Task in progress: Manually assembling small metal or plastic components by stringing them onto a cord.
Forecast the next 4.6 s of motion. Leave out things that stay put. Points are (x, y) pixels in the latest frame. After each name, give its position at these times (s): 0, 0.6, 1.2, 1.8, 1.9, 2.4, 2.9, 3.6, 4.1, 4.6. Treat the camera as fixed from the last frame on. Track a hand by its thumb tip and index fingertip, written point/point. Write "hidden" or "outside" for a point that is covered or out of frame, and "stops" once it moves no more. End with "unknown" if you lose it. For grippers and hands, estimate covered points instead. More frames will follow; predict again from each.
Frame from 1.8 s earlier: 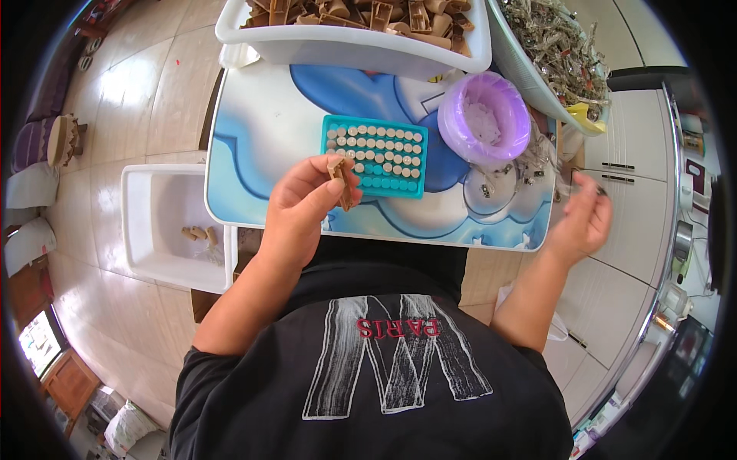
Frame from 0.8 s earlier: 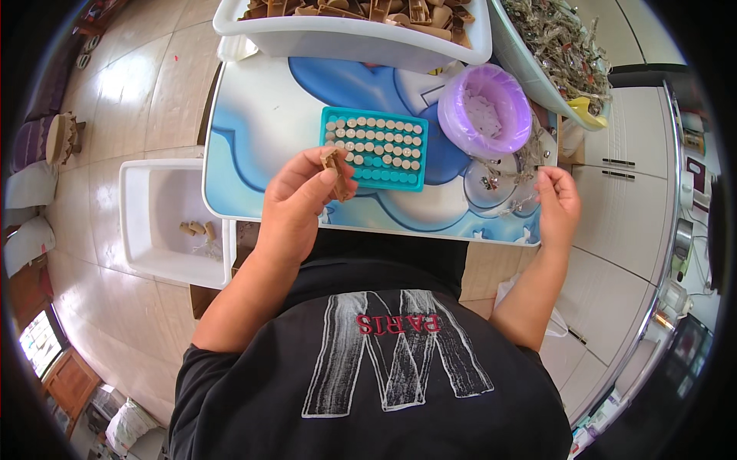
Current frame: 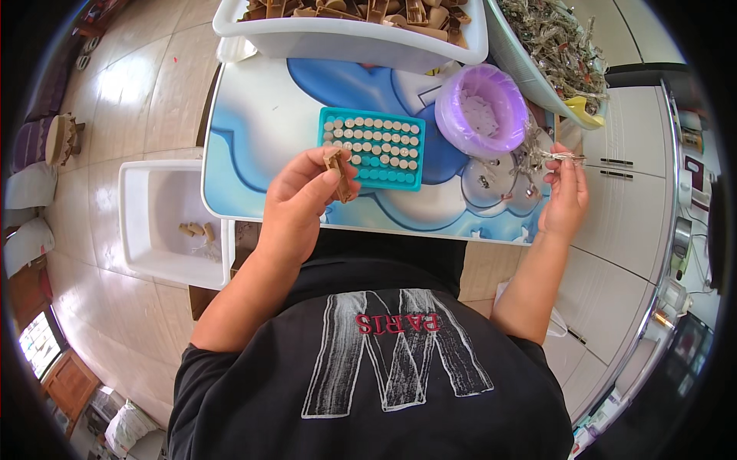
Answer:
brown plastic cork-shaped shell half: (339, 175) (367, 184) (442, 191) (423, 197) (423, 198) (414, 191) (407, 169) (355, 150) (359, 174) (315, 235)
silver wire bundle with small switch: (555, 156) (539, 170) (484, 170) (478, 165) (475, 167) (445, 203) (423, 186) (376, 167) (381, 195) (353, 250)
silver wire bundle with metal contacts: (530, 178) (537, 211) (493, 237) (488, 233) (482, 233) (476, 243) (454, 247) hidden hidden hidden
left hand: (331, 170)/(344, 154) (357, 180)/(371, 163) (432, 179)/(454, 169) (416, 185)/(436, 174) (415, 184)/(436, 175) (408, 176)/(432, 170) (390, 151)/(424, 151) (332, 135)/(376, 127) (328, 159)/(372, 146) (308, 263)/(330, 231)
right hand: (567, 159)/(559, 144) (559, 165)/(550, 161) (501, 168)/(498, 162) (506, 158)/(487, 136) (504, 158)/(493, 131) (487, 180)/(486, 170) (444, 185)/(442, 169) (513, 172)/(523, 162) (451, 192)/(452, 158) (402, 236)/(399, 225)

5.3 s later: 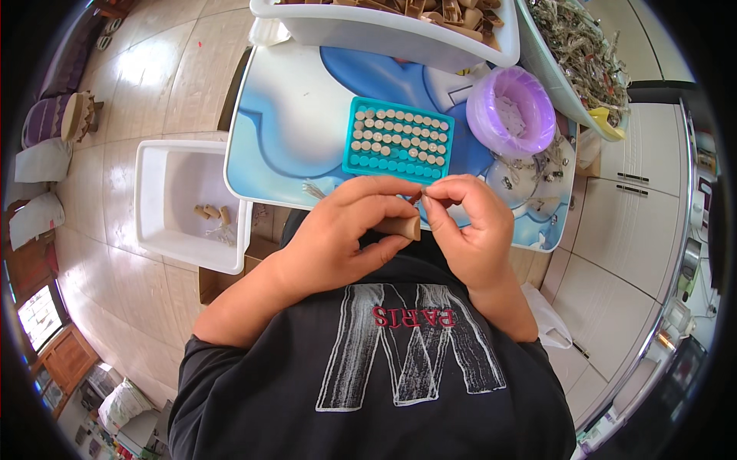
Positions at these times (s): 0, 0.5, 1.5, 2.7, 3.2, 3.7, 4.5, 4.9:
brown plastic cork-shaped shell half: (400, 227) (415, 242) (401, 209) (389, 180) (379, 169) (381, 177) stops
silver wire bundle with small switch: (314, 191) (330, 219) (362, 275) (388, 250) (403, 268) (414, 263) stops
left hand: (396, 238)/(409, 211) (399, 249)/(417, 231) (391, 194)/(412, 177) (383, 182)/(388, 153) (366, 165)/(376, 142) (365, 159)/(377, 148) stops
right hand: (427, 201)/(434, 191) (423, 198)/(431, 194) (415, 190)/(426, 186) (372, 225)/(414, 153) (386, 215)/(425, 152) (405, 209)/(412, 183) (398, 208)/(402, 196) (400, 210)/(397, 195)

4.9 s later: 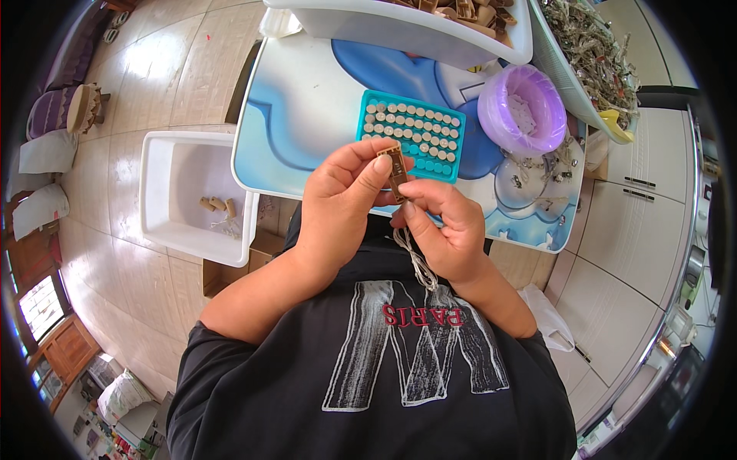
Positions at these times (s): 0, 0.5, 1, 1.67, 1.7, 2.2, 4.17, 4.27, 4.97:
brown plastic cork-shaped shell half: (396, 174) (396, 175) (393, 182) (403, 196) (402, 194) (399, 190) (401, 188) (400, 187) (390, 179)
silver wire bundle with small switch: (418, 262) (413, 259) (390, 253) (375, 244) (375, 244) (392, 245) (395, 241) (394, 242) (389, 246)
small silver button batteries: hidden hidden hidden (433, 151) (433, 151) (421, 162) (446, 161) (426, 168) (392, 166)
left hand: (380, 156)/(392, 142) (384, 157)/(396, 146) (382, 162)/(395, 150) (400, 187)/(412, 173) (399, 186)/(410, 172) (392, 177)/(405, 168) (393, 175)/(404, 163) unknown
right hand: (410, 204)/(408, 189) (399, 214)/(398, 198) (400, 214)/(400, 193) (427, 178)/(430, 166) (433, 168)/(436, 156) (426, 168)/(432, 160) (451, 166)/(457, 161) (434, 172)/(442, 166) (413, 185)/(407, 167)

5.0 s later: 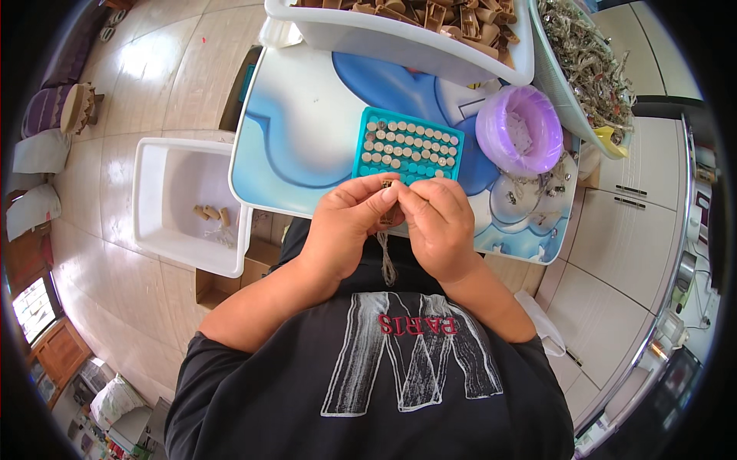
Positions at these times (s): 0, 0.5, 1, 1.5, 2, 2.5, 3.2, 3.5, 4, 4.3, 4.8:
brown plastic cork-shaped shell half: (388, 195) (387, 206) (385, 204) (399, 194) (407, 218) (396, 197) (399, 199) (402, 202) (427, 209) (433, 207) (424, 213)
silver wire bundle with small switch: (387, 262) (382, 259) (382, 260) (367, 255) (390, 279) (375, 262) (384, 267) (389, 265) (384, 271) (382, 275) (378, 281)
brown plastic shell cover: hidden hidden hidden (419, 163) (432, 216) (430, 198) (408, 203) (408, 202) (429, 206) (435, 203) (427, 210)
left hand: (386, 188)/(398, 178) (384, 185)/(396, 182) (381, 185)/(393, 183) (395, 203)/(404, 185) (400, 193)/(430, 204) (392, 176)/(406, 175) (382, 172)/(415, 176) (395, 183)/(416, 172) (425, 228)/(420, 175) (421, 223)/(416, 207) (415, 206)/(427, 208)
right hand: (411, 202)/(406, 186) (489, 5)/outside outside (429, 131)/(436, 124) (434, 238)/(436, 185) (423, 225)/(442, 175) (412, 225)/(421, 178) (412, 226)/(421, 179) (437, 213)/(435, 187) (452, 209)/(443, 190) (515, 153)/(514, 147)

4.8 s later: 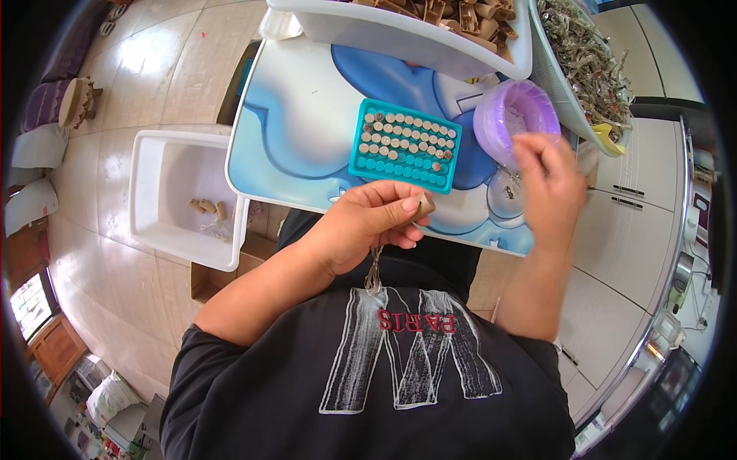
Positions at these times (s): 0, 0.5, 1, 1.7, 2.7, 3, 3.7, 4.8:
brown plastic cork-shaped shell half: (421, 208) (418, 209) (407, 207) (407, 202) (403, 203) (220, 156) (223, 196) (223, 196)
silver wire bundle with small switch: (374, 274) (374, 274) (380, 279) (387, 276) (393, 273) hidden hidden hidden
brown plastic shell cover: (425, 205) (421, 205) (411, 206) (409, 202) (406, 203) (222, 156) (225, 196) (225, 196)
brown plastic cork-shaped shell half: hidden hidden hidden hidden hidden hidden (464, 14) (404, 206)
left hand: (413, 198)/(425, 202) (412, 197)/(425, 193) (404, 188)/(425, 192) (397, 176)/(429, 182) (396, 181)/(420, 183) (200, 142)/(229, 117) (167, 155)/(169, 146) (400, 192)/(417, 180)
right hand: (514, 148)/(513, 141) (518, 113)/(512, 109) (529, 142)/(528, 136) (425, 202)/(432, 195) (420, 196)/(427, 193) (461, 126)/(466, 118) (472, 4)/outside (550, 202)/(559, 196)

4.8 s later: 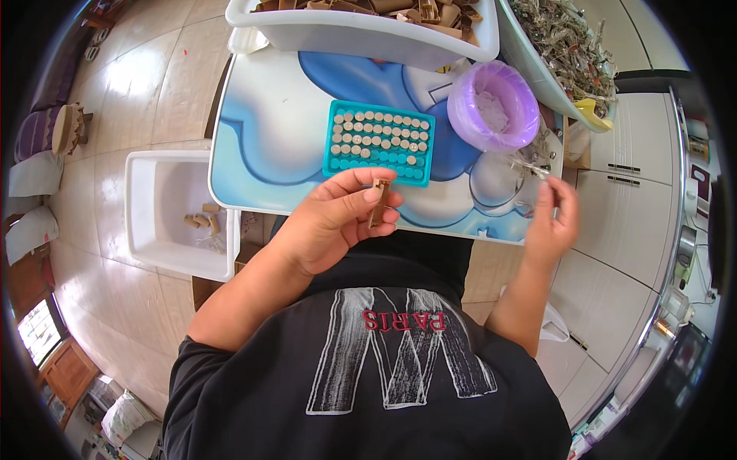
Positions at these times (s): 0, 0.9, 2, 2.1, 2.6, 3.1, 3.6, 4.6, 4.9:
brown plastic cork-shaped shell half: (379, 202) (411, 214) (390, 210) (390, 210) (385, 209) (373, 187) (358, 176) (367, 190) (375, 203)
silver wire bundle with small switch: (530, 168) (382, 259) (366, 263) (368, 267) (367, 266) (374, 242) (381, 218) (365, 223) (373, 244)
left hand: (373, 189)/(391, 175) (401, 215)/(416, 200) (377, 200)/(397, 184) (380, 203)/(399, 184) (376, 195)/(397, 185) (364, 180)/(376, 170) (344, 167)/(356, 155) (355, 175)/(370, 166) (369, 190)/(382, 182)
right hand: (537, 184)/(545, 177) (442, 208)/(452, 201) (407, 200)/(414, 196) (406, 196)/(414, 192) (398, 197)/(403, 192) (372, 221)/(403, 192) (386, 218)/(395, 187) (382, 218)/(376, 196) (388, 209)/(387, 195)

